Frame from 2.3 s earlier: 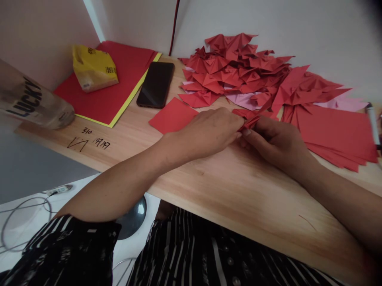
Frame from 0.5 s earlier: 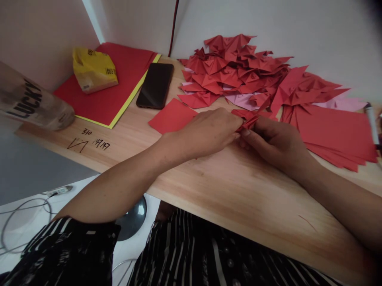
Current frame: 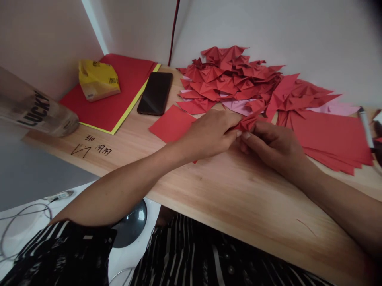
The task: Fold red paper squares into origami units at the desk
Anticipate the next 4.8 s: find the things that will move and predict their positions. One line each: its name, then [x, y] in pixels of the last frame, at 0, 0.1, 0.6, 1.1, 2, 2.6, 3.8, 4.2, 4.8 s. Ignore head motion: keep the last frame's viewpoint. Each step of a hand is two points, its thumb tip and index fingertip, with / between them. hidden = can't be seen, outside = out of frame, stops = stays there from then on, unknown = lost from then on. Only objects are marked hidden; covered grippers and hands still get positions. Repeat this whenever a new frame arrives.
partly folded red origami piece: [248, 124] [247, 124] [246, 118] [248, 117] [244, 115] [246, 119] [245, 118] stops
left hand: [237, 130]/[235, 138] [238, 132]/[231, 140] [239, 129]/[231, 139] [241, 125]/[229, 137] [229, 105]/[231, 113] [238, 124]/[237, 116] [242, 121]/[238, 117] [241, 127]/[243, 123] [244, 126]/[241, 121]
right hand: [242, 135]/[245, 148] [242, 136]/[246, 149] [241, 133]/[248, 146] [244, 130]/[253, 147] [260, 117]/[259, 118] [260, 117]/[256, 117] [249, 124]/[250, 122] [250, 124]/[248, 126] [251, 124]/[247, 126]

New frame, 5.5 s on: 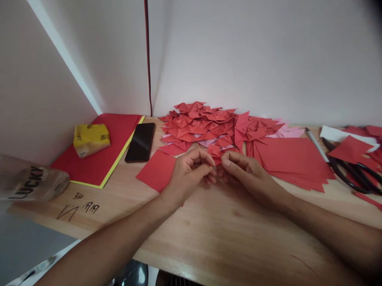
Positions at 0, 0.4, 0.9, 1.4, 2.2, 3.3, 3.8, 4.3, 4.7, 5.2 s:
partly folded red origami piece: [217, 160] [217, 156] [219, 157] [219, 158] [220, 160] [219, 156] [214, 160] [216, 161] [217, 163] [215, 169]
left hand: [214, 166]/[213, 166] [217, 168]/[214, 166] [215, 168]/[213, 164] [211, 171]/[212, 168] [211, 170]/[211, 168] [200, 163]/[200, 158] [199, 164]/[199, 159] [204, 164]/[205, 162] [213, 164]/[212, 165] [214, 166]/[212, 168]
right hand: [222, 162]/[222, 173] [219, 164]/[225, 176] [219, 166]/[228, 176] [218, 171]/[222, 179] [220, 172]/[222, 182] [237, 157]/[239, 163] [226, 161]/[220, 156] [227, 160]/[223, 160] [222, 162]/[220, 166] [221, 164]/[217, 166]

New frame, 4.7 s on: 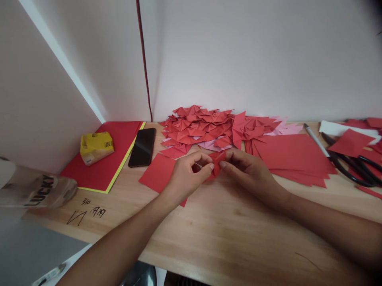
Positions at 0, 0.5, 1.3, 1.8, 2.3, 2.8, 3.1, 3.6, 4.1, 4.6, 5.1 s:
partly folded red origami piece: [216, 164] [214, 170] [220, 166] [217, 168] [218, 177] [220, 176] [223, 177] [221, 177] [218, 177] [218, 181] [219, 183]
left hand: [212, 165]/[211, 166] [213, 166]/[211, 169] [218, 170]/[221, 171] [215, 170]/[217, 175] [216, 168]/[214, 171] [217, 165]/[215, 172] [216, 168]/[213, 176] [210, 170]/[209, 177] [209, 170]/[208, 177] [210, 173]/[208, 178] [215, 171]/[210, 178]
right hand: [221, 163]/[219, 166] [219, 164]/[216, 166] [229, 168]/[223, 173] [222, 168]/[216, 167] [222, 166]/[219, 169] [223, 165]/[220, 166] [221, 166]/[218, 164] [219, 166]/[217, 165] [218, 166]/[216, 168] [219, 166]/[223, 177] [219, 167]/[223, 177]

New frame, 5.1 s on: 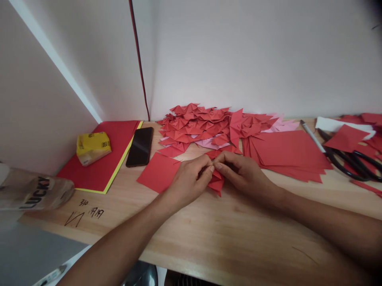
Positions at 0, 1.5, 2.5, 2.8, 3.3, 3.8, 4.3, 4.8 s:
partly folded red origami piece: [216, 180] [214, 182] [214, 178] [214, 178] [213, 166] [213, 160] [212, 161] [214, 158]
left hand: [212, 168]/[207, 176] [210, 170]/[207, 177] [208, 169]/[208, 174] [208, 168]/[208, 175] [211, 163]/[211, 167] [212, 163]/[216, 160] [207, 160]/[212, 160] [209, 164]/[212, 159]
right hand: [216, 165]/[220, 175] [216, 169]/[218, 177] [217, 164]/[220, 174] [217, 165]/[219, 173] [218, 161]/[217, 167] [218, 160]/[214, 163] [217, 161]/[210, 163] [217, 161]/[218, 164]

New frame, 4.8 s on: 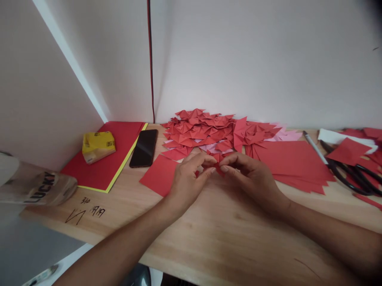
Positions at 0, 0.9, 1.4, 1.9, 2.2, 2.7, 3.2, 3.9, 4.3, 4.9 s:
left hand: [213, 169]/[217, 164] [212, 169]/[210, 162] [211, 168]/[210, 164] [212, 172]/[213, 167] [212, 172]/[212, 167] [213, 174]/[215, 169] [209, 170]/[210, 165] [212, 173]/[212, 165] [215, 174]/[210, 181] [217, 176]/[213, 183]
right hand: [221, 166]/[221, 170] [220, 169]/[219, 168] [221, 170]/[218, 170] [221, 168]/[221, 172] [219, 167]/[222, 171] [218, 169]/[222, 163] [216, 168]/[226, 166] [221, 174]/[227, 186] [220, 175]/[228, 186] [219, 173]/[226, 184]

